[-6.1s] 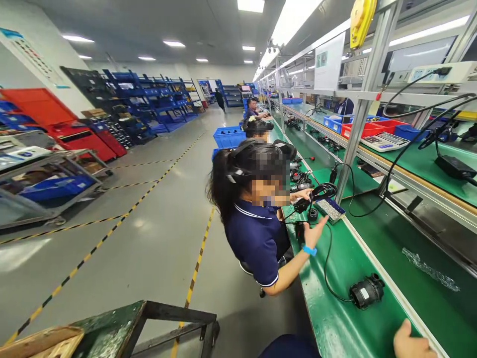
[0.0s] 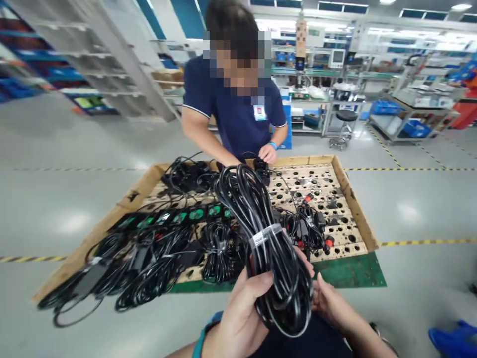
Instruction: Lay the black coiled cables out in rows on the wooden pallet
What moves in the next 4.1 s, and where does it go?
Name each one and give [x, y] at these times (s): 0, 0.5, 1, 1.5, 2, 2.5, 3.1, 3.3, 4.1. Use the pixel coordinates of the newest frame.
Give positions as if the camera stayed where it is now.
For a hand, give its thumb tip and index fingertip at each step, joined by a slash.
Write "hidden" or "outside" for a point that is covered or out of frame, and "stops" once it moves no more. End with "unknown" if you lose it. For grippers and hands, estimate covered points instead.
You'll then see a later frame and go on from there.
black coiled cable with power adapter and red plug: [265, 242] [350, 260] [365, 240] [357, 233] [352, 233] [346, 232] [352, 221] [353, 216] [345, 231]
black module with green circuit board: hidden hidden [344, 235] [339, 229] hidden hidden [318, 193] [303, 193] [283, 205]
left hand: [274, 271]/[290, 252] [371, 288]/[369, 265] [379, 245]/[369, 252] [327, 227]/[329, 239] [330, 223]/[335, 234] [320, 194]/[325, 200] [318, 185]/[315, 175] [303, 186]/[302, 175] [283, 198]/[281, 189]

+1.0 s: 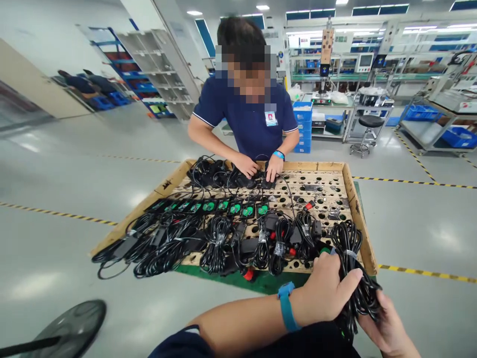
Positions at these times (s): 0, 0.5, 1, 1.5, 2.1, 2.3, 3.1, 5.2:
black coiled cable with power adapter and red plug: [352, 264] [345, 252] [337, 251] [328, 249] [344, 237] [348, 232] [343, 246] [332, 230]
black module with green circuit board: [325, 253] [327, 244] hidden hidden [316, 201] [303, 199] [285, 209] [280, 207]
left hand: [360, 273]/[351, 278] [312, 241]/[315, 254] [322, 236]/[325, 249] [315, 204]/[318, 211] [317, 194]/[316, 183] [304, 193]/[305, 182] [285, 203]/[285, 193] [279, 203]/[277, 201]
right hand: [376, 288]/[358, 287] [361, 275]/[346, 269] unknown

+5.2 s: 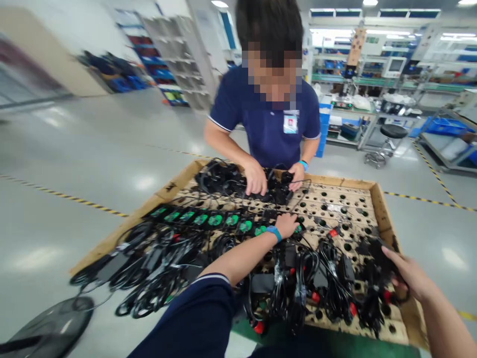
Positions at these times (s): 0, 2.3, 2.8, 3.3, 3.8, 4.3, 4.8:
black module with green circuit board: [260, 231] [260, 231] [260, 231] [260, 231] [260, 231] [252, 232] [238, 224]
left hand: [297, 224]/[294, 219] [296, 242]/[299, 216] [298, 240]/[298, 218] [297, 242]/[299, 218] [283, 230]/[288, 214] [271, 243]/[284, 222] [278, 240]/[280, 217]
right hand: [380, 248]/[381, 264] [401, 310]/[395, 310] [403, 291]/[403, 290] unknown

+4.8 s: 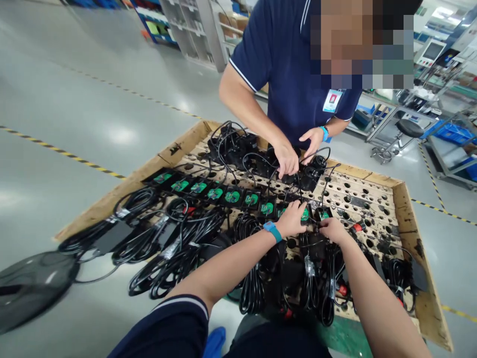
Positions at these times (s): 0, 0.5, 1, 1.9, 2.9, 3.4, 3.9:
black module with green circuit board: [304, 214] [310, 215] [318, 212] [307, 213] [315, 209] [323, 211] [325, 214]
left hand: [305, 227]/[309, 204] [311, 226]/[305, 199] [313, 218]/[308, 209] [313, 219]/[309, 210] [319, 226]/[310, 209] [309, 199]/[308, 206] [308, 205]/[304, 206]

